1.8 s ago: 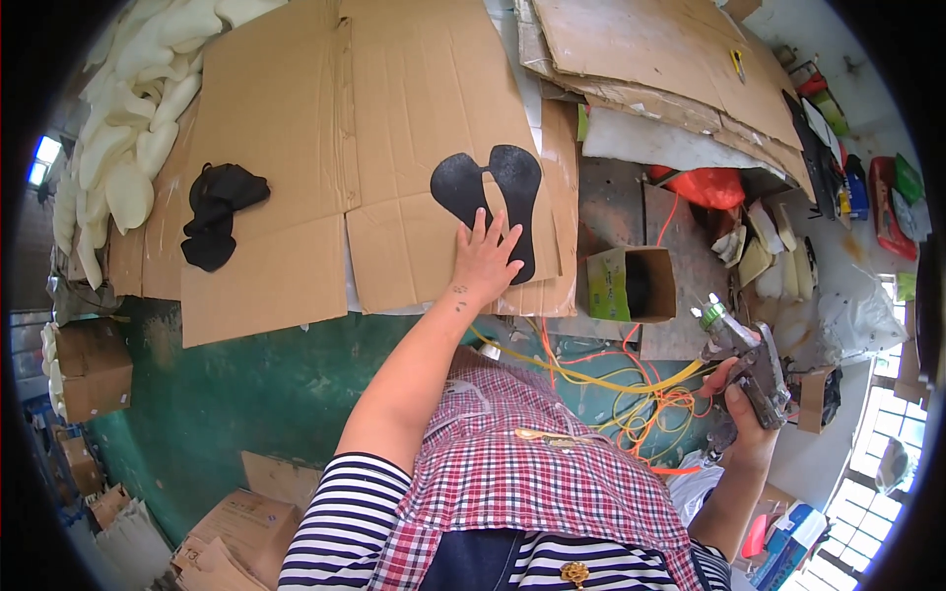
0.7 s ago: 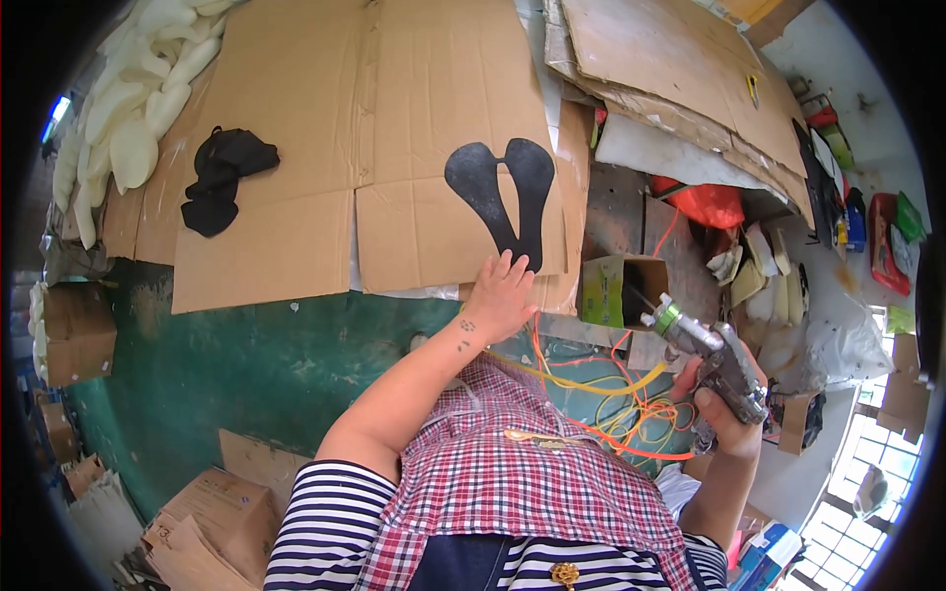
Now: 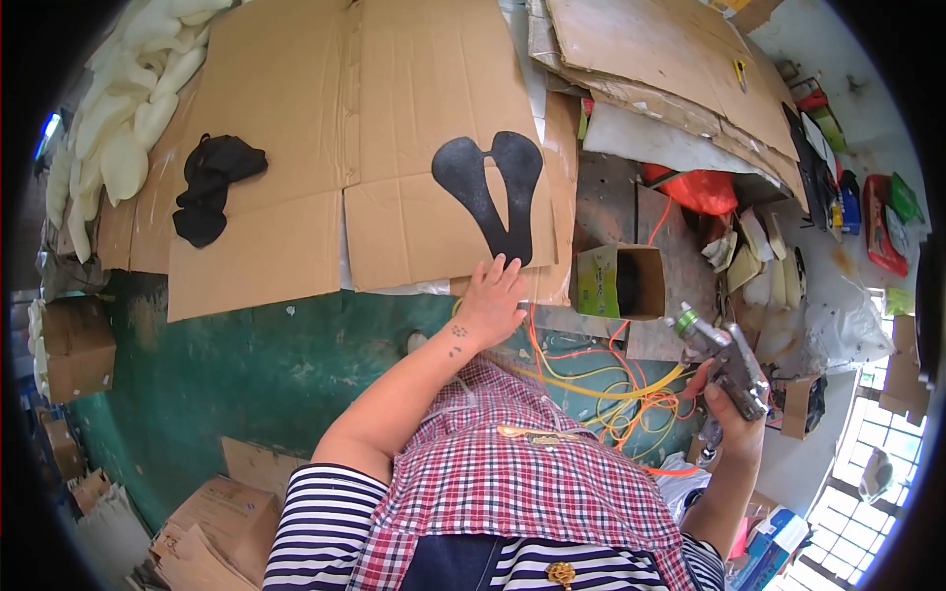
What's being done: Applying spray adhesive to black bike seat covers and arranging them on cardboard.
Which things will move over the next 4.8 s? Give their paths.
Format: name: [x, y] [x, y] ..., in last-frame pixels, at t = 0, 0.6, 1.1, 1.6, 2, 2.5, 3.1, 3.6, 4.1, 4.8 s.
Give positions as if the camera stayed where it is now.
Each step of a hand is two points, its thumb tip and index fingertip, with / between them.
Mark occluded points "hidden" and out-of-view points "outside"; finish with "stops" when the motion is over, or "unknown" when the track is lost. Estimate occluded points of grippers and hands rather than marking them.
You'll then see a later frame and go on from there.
metal spray gun with green nozzle: [729, 358] [722, 358] [710, 374] [711, 385] [718, 374] [728, 343] [736, 336] [712, 345] [712, 332] [721, 340]
left hand: [521, 313]/[520, 278] [513, 319]/[518, 287] [363, 358]/[364, 357] [352, 373]/[355, 370] [357, 366]/[361, 364] [360, 367]/[362, 365] stops
right hand: [708, 391]/[718, 335] [701, 399]/[710, 334] [696, 409]/[700, 347] [701, 415]/[706, 357] [703, 407]/[710, 350] [710, 379]/[720, 325] [713, 368]/[721, 319] [695, 385]/[700, 316] [696, 377]/[699, 307] [704, 388]/[709, 319]

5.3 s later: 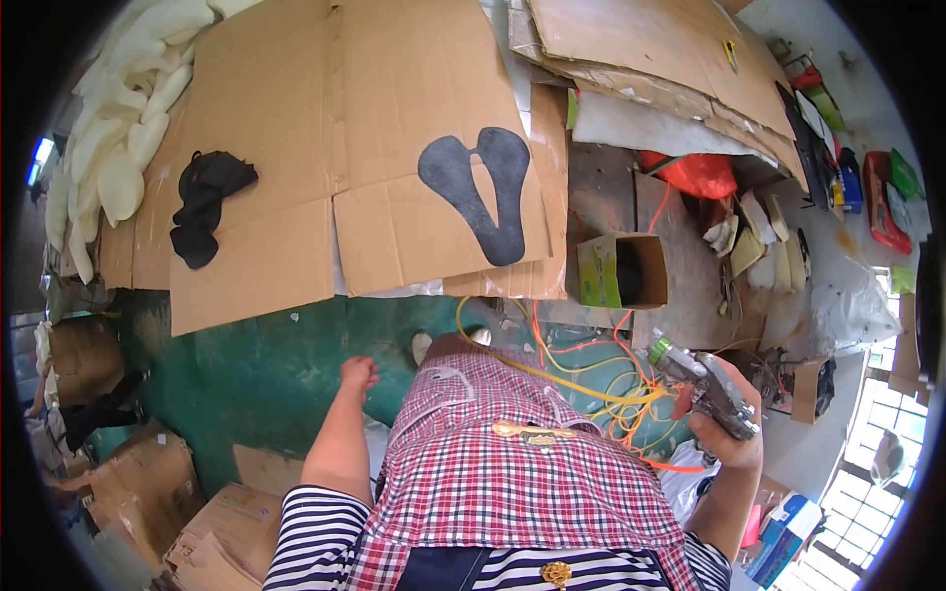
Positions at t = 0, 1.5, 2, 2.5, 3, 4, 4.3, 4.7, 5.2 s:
metal spray gun with green nozzle: [708, 384] [730, 369] [731, 347] [738, 340] [708, 354] [694, 466] [694, 459] [699, 320] [488, 262]
left hand: [370, 360]/[371, 358] [370, 358]/[370, 356] [369, 362]/[371, 360] [370, 365]/[372, 363] [370, 376]/[372, 374] [354, 402]/[357, 399] [349, 399]/[353, 398] [318, 374]/[321, 371] [205, 285]/[205, 280]
right hand: [694, 422]/[699, 359] [708, 402]/[722, 344] [709, 386]/[720, 324] [715, 380]/[724, 323] [692, 398]/[697, 322] [669, 497]/[691, 443] [671, 492]/[691, 435] [691, 353]/[678, 323] [485, 301]/[477, 256]

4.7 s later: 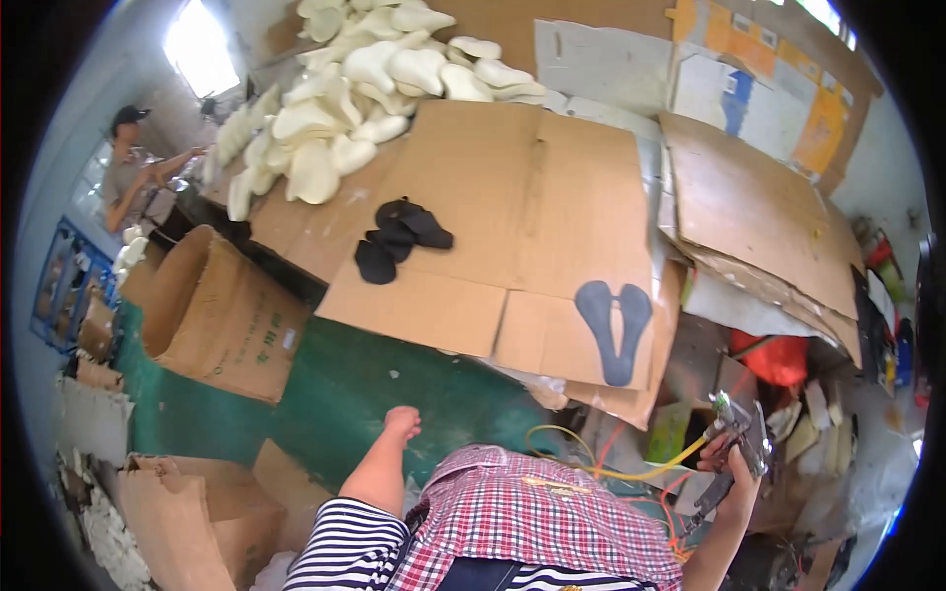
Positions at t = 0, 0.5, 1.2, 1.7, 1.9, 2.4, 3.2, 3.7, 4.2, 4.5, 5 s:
metal spray gun with green nozzle: [742, 427] [613, 365] [560, 331] [608, 362] [625, 386] [603, 390] [554, 399] [560, 359] [592, 365] [601, 365] [610, 374]
black bike seat cover: [399, 216] [399, 216] [394, 211] [484, 251] [509, 280] [512, 276] [501, 309] [525, 300] [539, 322] [544, 326] [545, 330]
left hand: [415, 416]/[417, 416] [361, 295]/[362, 292] [383, 212]/[376, 214] [483, 291]/[485, 284] [501, 305]/[497, 305] [496, 252]/[495, 250] [473, 299]/[480, 291] [512, 256]/[516, 261] [535, 276]/[530, 277] [539, 279]/[533, 278] [539, 277]/[535, 270]
right hand: [733, 447]/[727, 431] [604, 388]/[605, 360] [543, 348]/[559, 318] [596, 382]/[601, 347] [613, 407]/[620, 371] [596, 410]/[600, 372] [553, 425]/[546, 388] [563, 378]/[555, 353] [588, 376]/[582, 368] [597, 376]/[590, 368] [604, 384]/[597, 376]

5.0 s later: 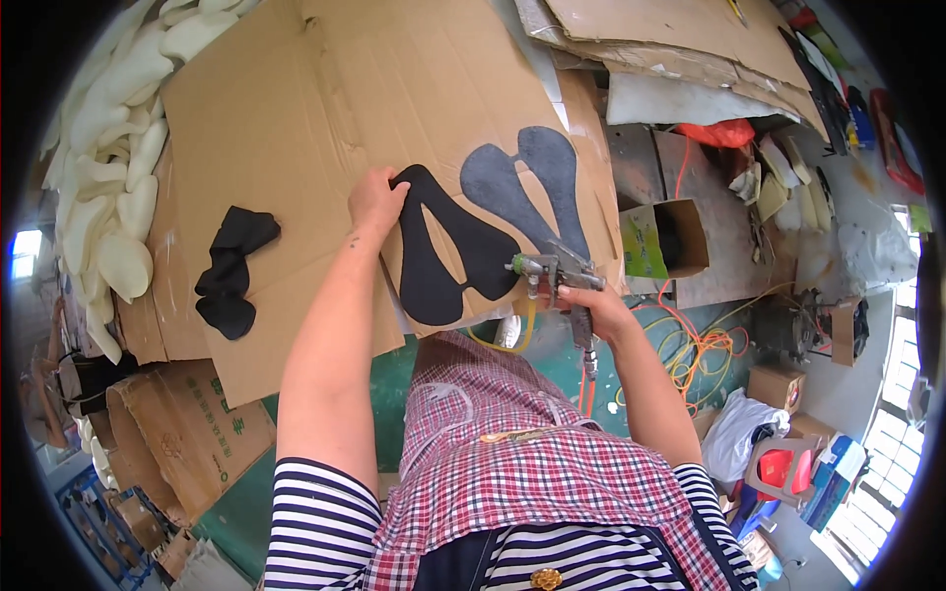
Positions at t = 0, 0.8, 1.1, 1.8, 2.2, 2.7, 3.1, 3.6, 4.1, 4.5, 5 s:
metal spray gun with green nozzle: [562, 272] [689, 384] [686, 410] [672, 406] [705, 407] [724, 410] [739, 403] [742, 410] [721, 432] [696, 436] [707, 404]
left hand: [404, 186]/[395, 179] [500, 284]/[496, 273] [488, 289]/[483, 261] [495, 292]/[483, 256] [497, 292]/[482, 256] [505, 302]/[488, 266] [514, 317]/[500, 282] unknown
right hand: [561, 293]/[546, 278] [685, 423]/[680, 369] [678, 448]/[683, 385] [660, 442]/[659, 387] [690, 446]/[698, 383] [708, 450]/[715, 385] [720, 447]/[728, 372] [722, 454]/[733, 378] [704, 472]/[710, 403] [683, 478]/[681, 407] [701, 450]/[695, 378]

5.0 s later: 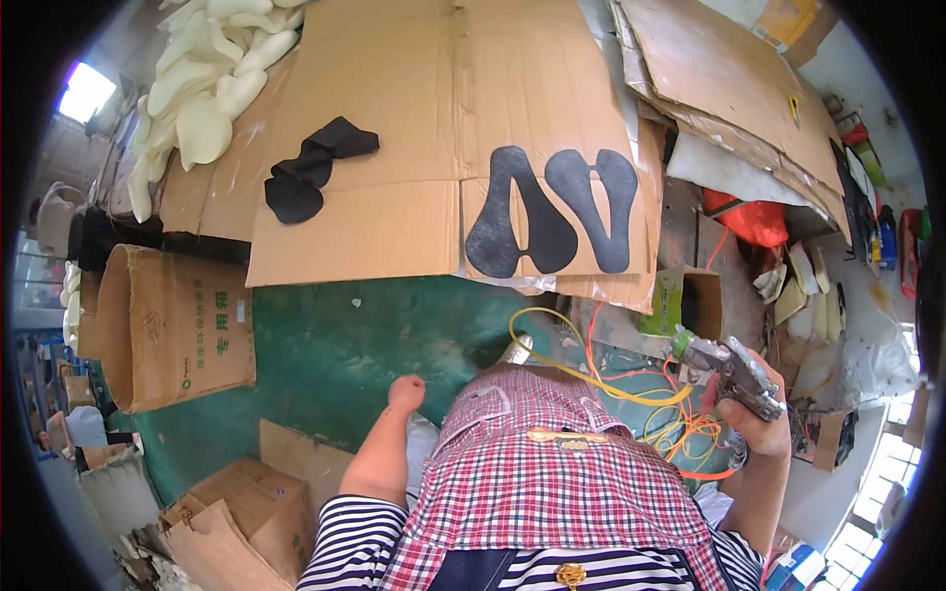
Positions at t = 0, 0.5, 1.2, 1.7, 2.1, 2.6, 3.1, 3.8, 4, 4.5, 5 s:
metal spray gun with green nozzle: [729, 368] [705, 345] [740, 380] [745, 433] [760, 427] [760, 415] [752, 421] [766, 437] [760, 447] [769, 420] [766, 411]
left hand: [418, 388]/[422, 386] [426, 382]/[432, 380] [435, 366]/[436, 369] [507, 272]/[508, 265] [501, 276]/[501, 271] [491, 303]/[492, 299] [401, 405]/[402, 405] [431, 369]/[432, 366] [419, 393]/[422, 390] [427, 372]/[429, 369] [420, 382]/[424, 378]
right hand: [721, 413]/[720, 346] [699, 378]/[684, 324] [735, 413]/[720, 388] [727, 467]/[737, 411] [744, 465]/[755, 404] [743, 455]/[751, 392] [736, 458]/[742, 397] [752, 470]/[765, 413] [741, 485]/[754, 425] [751, 453]/[762, 396] [748, 447]/[758, 387]

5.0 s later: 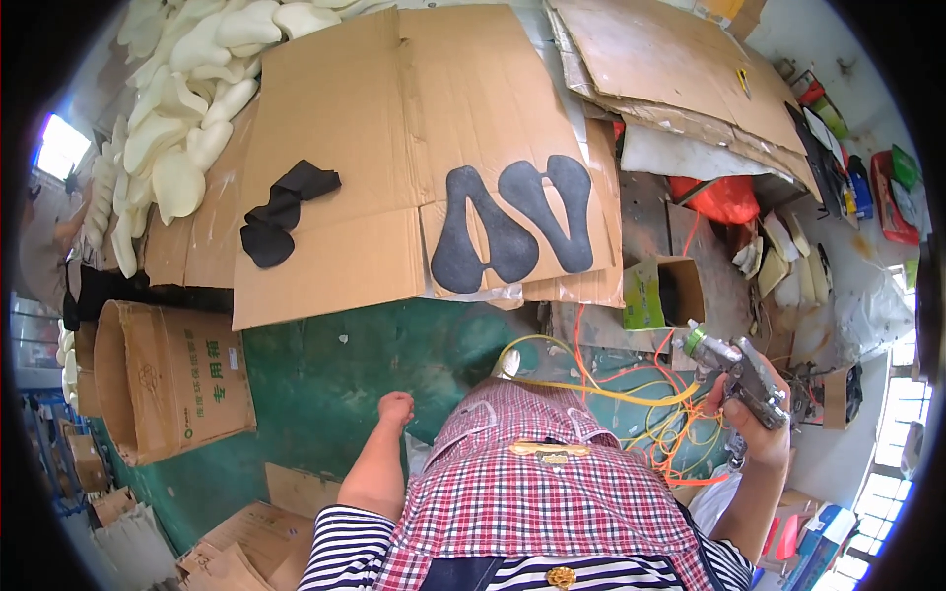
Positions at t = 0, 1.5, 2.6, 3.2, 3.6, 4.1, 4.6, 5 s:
metal spray gun with green nozzle: [741, 369] [726, 452] [713, 456] [699, 452] [709, 400] [732, 305] [701, 257] [532, 222]
left hand: [409, 404]/[412, 400] [400, 406]/[404, 404] [390, 429]/[394, 427] [389, 423]/[393, 424] [376, 403]/[378, 400] [306, 386]/[299, 385] [264, 351]/[255, 351] [262, 254]/[241, 261]
right hand: [727, 409]/[728, 348] [706, 490]/[723, 427] [688, 491]/[706, 421] [684, 490]/[692, 424] [694, 436]/[700, 366] [725, 342]/[717, 283] [699, 286]/[689, 240] [516, 252]/[529, 210]

